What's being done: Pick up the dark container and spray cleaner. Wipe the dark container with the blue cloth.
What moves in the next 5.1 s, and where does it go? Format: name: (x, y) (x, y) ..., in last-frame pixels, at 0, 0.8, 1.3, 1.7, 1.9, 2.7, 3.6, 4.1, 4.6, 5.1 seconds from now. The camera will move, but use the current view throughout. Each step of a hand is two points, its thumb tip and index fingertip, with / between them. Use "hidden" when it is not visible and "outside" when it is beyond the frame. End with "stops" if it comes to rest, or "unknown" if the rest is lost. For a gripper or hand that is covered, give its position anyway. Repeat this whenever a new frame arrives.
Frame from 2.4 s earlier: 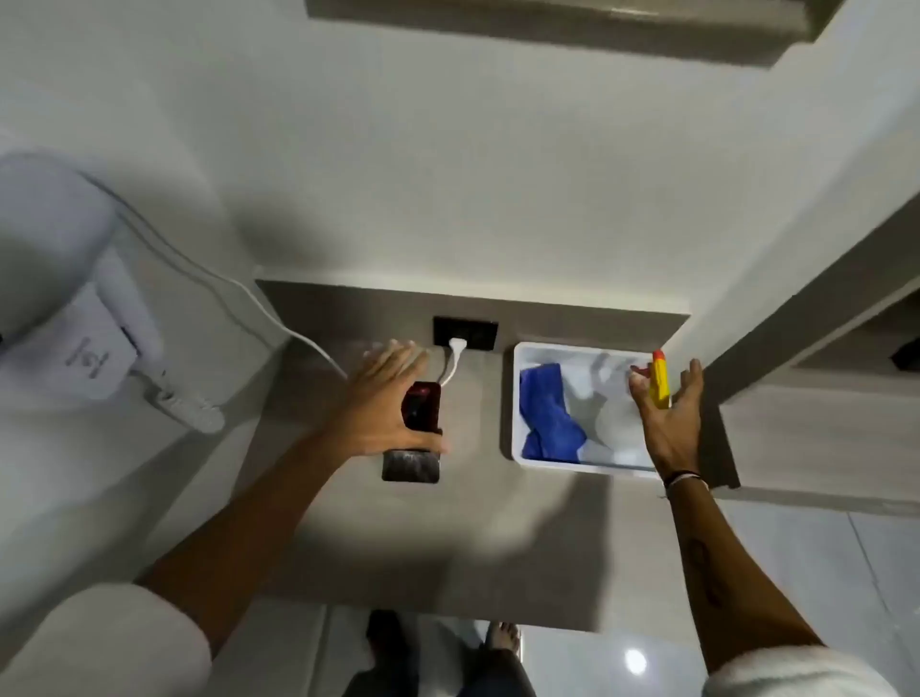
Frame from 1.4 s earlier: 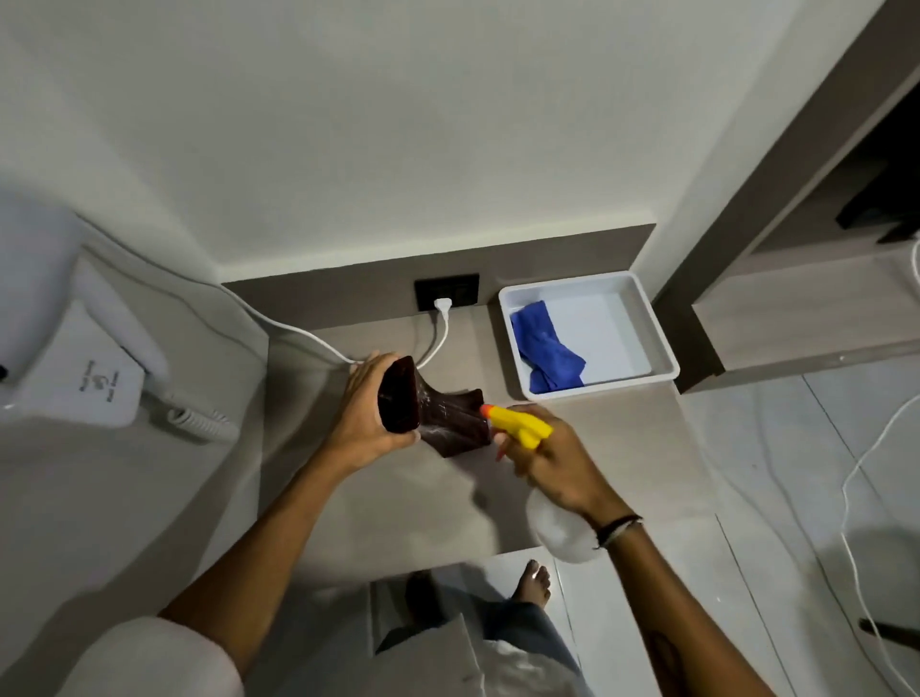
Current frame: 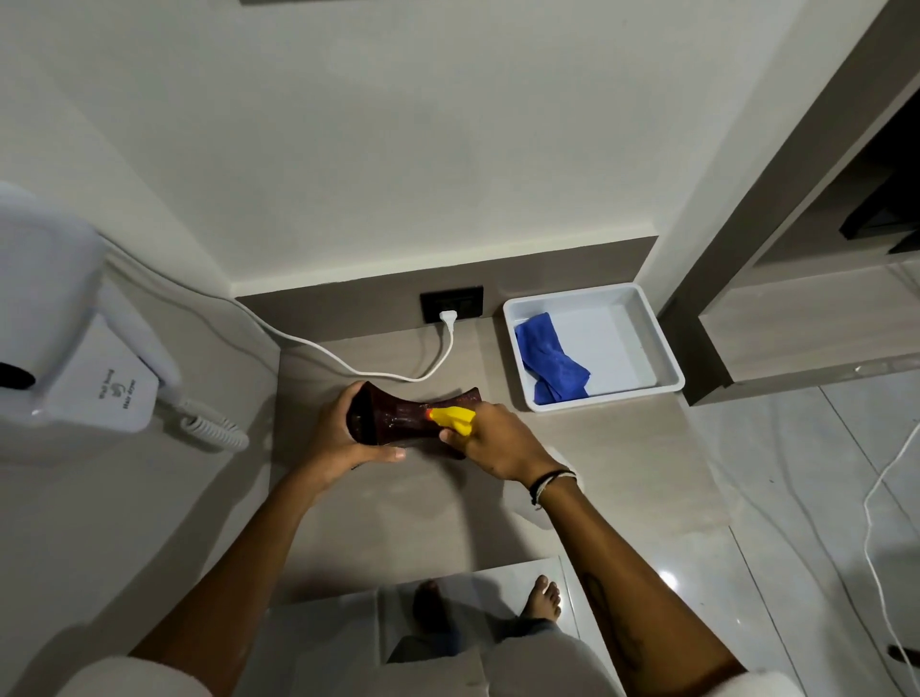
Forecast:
dark red vase: (407, 421) (421, 423) (418, 419) (425, 425) (419, 423) (419, 423) (413, 425) (423, 431) (435, 401) (442, 390)
spray bottle with yellow trigger head: (509, 466) (558, 471) (530, 479) (560, 485) (554, 488) (568, 473) (524, 478) (582, 467) (630, 332) (630, 337)
left hand: (404, 461)/(376, 388) (395, 390)/(382, 388) (392, 463)/(379, 387) (405, 424)/(376, 412) (397, 398)/(374, 397) (398, 465)/(378, 408) (405, 466)/(379, 388) (402, 412)/(384, 386) (432, 429)/(436, 351) (461, 422)/(432, 342)
right hand: (441, 429)/(442, 415) (500, 417)/(501, 407) (461, 440)/(470, 431) (502, 425)/(509, 413) (492, 435)/(504, 436) (489, 434)/(498, 427) (447, 441)/(449, 423) (552, 422)/(551, 412) (629, 305)/(637, 288) (625, 302)/(658, 277)

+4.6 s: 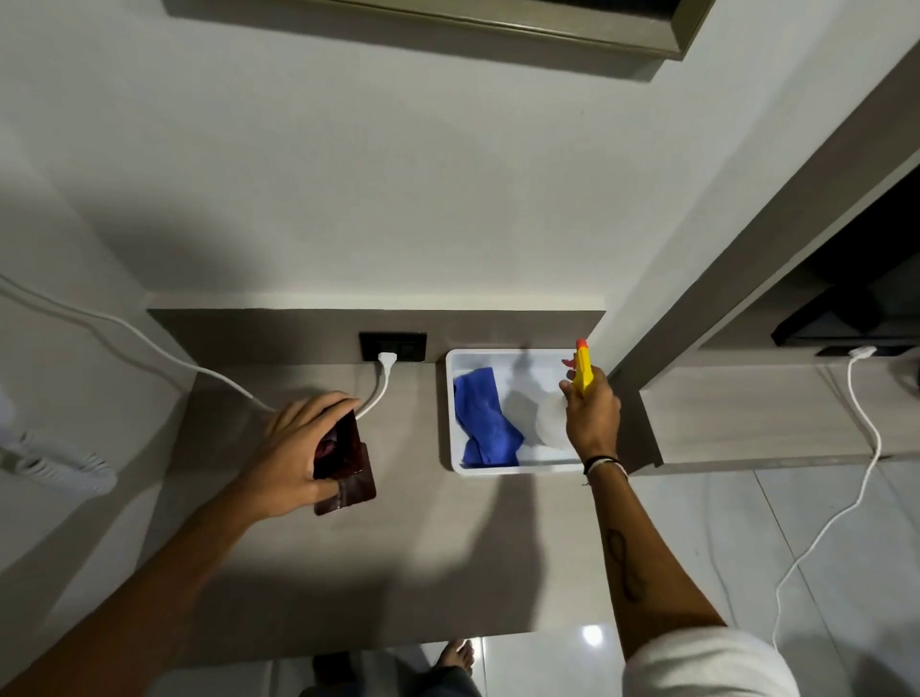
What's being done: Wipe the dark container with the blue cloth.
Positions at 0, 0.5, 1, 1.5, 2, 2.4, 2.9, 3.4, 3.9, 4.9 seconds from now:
dark red vase: (342, 463) (350, 453) (352, 452) (344, 458) (322, 492) (331, 491) (322, 492) (338, 489) (339, 496) (324, 496)
blue cloth: (484, 421) (484, 421) (484, 421) (479, 399) (371, 494) (345, 475) (318, 484) (415, 514) (292, 500) (390, 484)
left hand: (335, 491)/(356, 405) (367, 489)/(353, 394) (371, 484)/(354, 398) (348, 488)/(344, 405) (300, 532)/(309, 442) (297, 532)/(304, 446) (286, 539)/(294, 451) (313, 506)/(288, 425) (293, 519)/(292, 475) (287, 546)/(271, 458)
right hand: (564, 381)/(575, 364) (560, 380)/(595, 359) (462, 420)/(467, 381) (482, 418)/(481, 374) (377, 529)/(386, 465) (333, 525)/(342, 458) (320, 536)/(312, 468) (421, 512)/(426, 467) (290, 548)/(294, 469) (389, 531)/(385, 469)

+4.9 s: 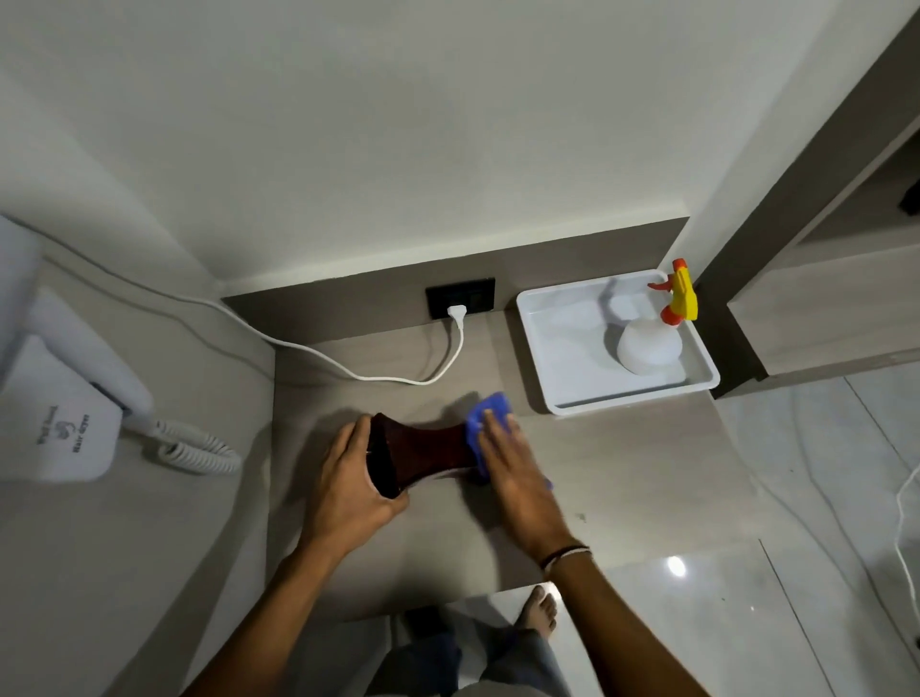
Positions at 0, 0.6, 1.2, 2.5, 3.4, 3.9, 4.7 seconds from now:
dark red vase: (433, 450) (452, 451) (442, 453) (452, 451) (447, 447) (456, 443) (473, 419)
blue cloth: (490, 433) (518, 440) (501, 436) (526, 461) (503, 434) (465, 448) (567, 381)
left hand: (408, 501)/(374, 421) (444, 524)/(397, 401) (416, 502)/(389, 419) (442, 479)/(381, 385) (429, 496)/(397, 416) (435, 494)/(401, 409) (498, 466)/(443, 378)
right hand: (501, 477)/(487, 416) (527, 436)/(528, 393) (512, 474)/(492, 414) (536, 454)/(529, 416) (504, 474)/(495, 407) (470, 484)/(462, 410) (594, 395)/(571, 344)

